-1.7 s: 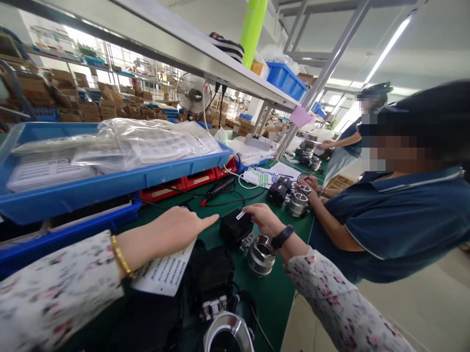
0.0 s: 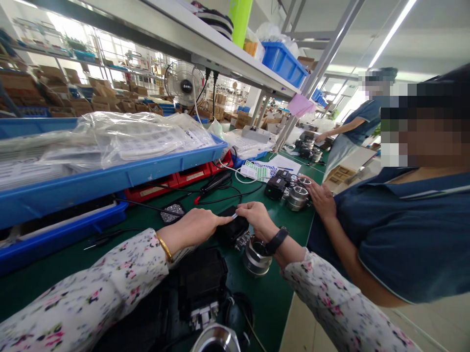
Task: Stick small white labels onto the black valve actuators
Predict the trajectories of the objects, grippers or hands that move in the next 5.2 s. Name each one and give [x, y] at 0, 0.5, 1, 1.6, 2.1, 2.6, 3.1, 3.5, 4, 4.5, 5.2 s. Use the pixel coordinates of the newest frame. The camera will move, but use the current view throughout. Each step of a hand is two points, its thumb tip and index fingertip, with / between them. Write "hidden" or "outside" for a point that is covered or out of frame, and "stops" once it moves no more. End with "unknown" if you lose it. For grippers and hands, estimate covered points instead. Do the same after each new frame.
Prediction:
white label sheet: hidden hidden [174, 249] [159, 289] hidden hidden [60, 318] [62, 282] stops
steel valve with black actuator: [207, 308] [207, 308] [207, 308] [207, 308] [207, 308] [207, 308] [207, 308] [207, 308] [219, 338] outside outside
small white label: hidden hidden hidden hidden hidden hidden [259, 240] [208, 274] [202, 280] [209, 298] [203, 299]
left hand: [213, 224]/[234, 219] [213, 226]/[234, 219] [207, 209]/[223, 195] unknown

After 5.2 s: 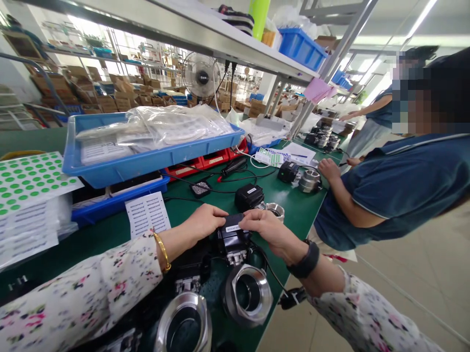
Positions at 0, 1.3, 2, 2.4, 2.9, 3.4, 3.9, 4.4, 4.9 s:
white label sheet: [148, 215] [148, 215] [148, 215] [148, 215] [148, 215] [148, 215] [148, 215] [161, 225] [152, 194]
steel valve with black actuator: [241, 269] [242, 271] [243, 270] [242, 269] [236, 248] [236, 241] [241, 257] stops
left hand: [227, 222]/[232, 219] [228, 222]/[232, 219] [232, 228]/[230, 220] [232, 228]/[229, 220] [227, 223]/[224, 216] [173, 200]/[171, 200] [143, 208]/[135, 214] [156, 208]/[147, 211] [140, 199]/[150, 187]
right hand: [240, 226]/[243, 229] [238, 226]/[242, 230] [238, 226]/[242, 230] [242, 223]/[250, 223] [232, 224]/[233, 210] [223, 286]/[222, 271] [226, 286]/[231, 279] [222, 277]/[228, 274] [173, 220]/[182, 203]

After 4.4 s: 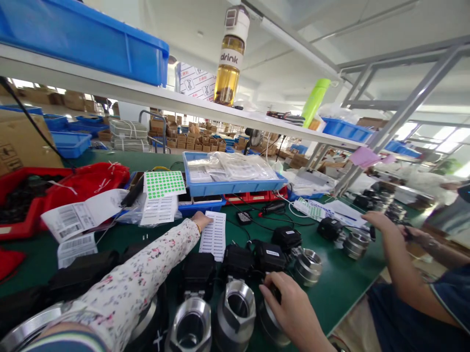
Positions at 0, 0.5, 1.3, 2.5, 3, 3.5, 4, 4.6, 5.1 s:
white label sheet: [214, 235] [239, 207] [223, 245] [195, 225] stops
small white label: hidden hidden hidden [265, 221] [251, 263] [247, 260] [244, 257] [235, 258] [235, 260]
small white label: hidden hidden hidden [225, 216] hidden hidden hidden [233, 237] [233, 238]
left hand: [213, 221]/[205, 221] [230, 207]/[231, 203] [232, 213]/[232, 218] [223, 220]/[218, 224] [243, 244]/[231, 235] [243, 247]/[237, 258] [243, 237]/[237, 253] [237, 251]/[236, 241] [235, 259]/[236, 243]
right hand: [264, 286]/[266, 291] [254, 221]/[253, 216] [233, 211]/[234, 209] [261, 237]/[265, 232] [234, 316]/[251, 275] unknown

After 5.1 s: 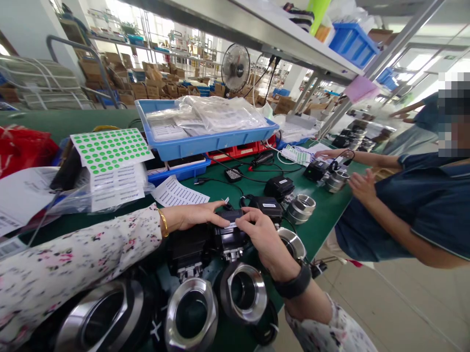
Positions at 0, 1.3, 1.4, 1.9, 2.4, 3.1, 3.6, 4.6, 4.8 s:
steel valve with black actuator: [238, 266] [237, 266] [236, 262] [228, 265] stops
steel valve with black actuator: [191, 288] [191, 288] [191, 288] [191, 288] [185, 288] [198, 295] stops
small white label: [231, 225] [229, 223] [228, 221] [229, 215] stops
small white label: [225, 201] [223, 200] [223, 188] [225, 187] [176, 259] [196, 246] [191, 245] stops
left hand: [231, 226]/[229, 205] [228, 218]/[227, 200] [221, 207]/[225, 194] [188, 222]/[200, 199] unknown
right hand: [237, 221]/[236, 226] [237, 220]/[238, 218] [237, 219]/[239, 217] [229, 189]/[236, 191] [185, 348]/[163, 297] [198, 243]/[203, 255] [194, 240]/[194, 251] [195, 243]/[198, 253] [195, 243]/[198, 251]

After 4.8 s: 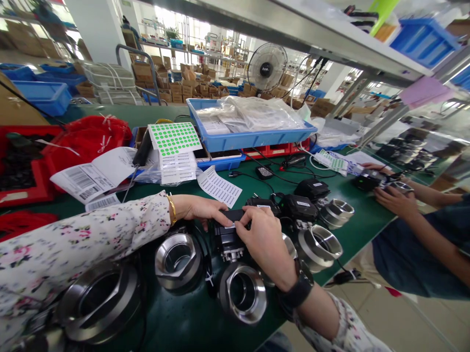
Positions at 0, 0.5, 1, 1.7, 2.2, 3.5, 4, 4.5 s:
white label sheet: [219, 187] [219, 187] [223, 190] [250, 153] [237, 199] hidden outside outside
left hand: [233, 228]/[231, 222] [232, 229]/[230, 223] [213, 171]/[211, 171] [216, 131]/[229, 131] [228, 178]/[214, 179] unknown
right hand: [240, 222]/[242, 229] [248, 229]/[240, 218] [229, 246]/[230, 221] [274, 156]/[289, 112] [255, 164]/[241, 158] [316, 206]/[325, 192] [313, 220]/[299, 208] unknown

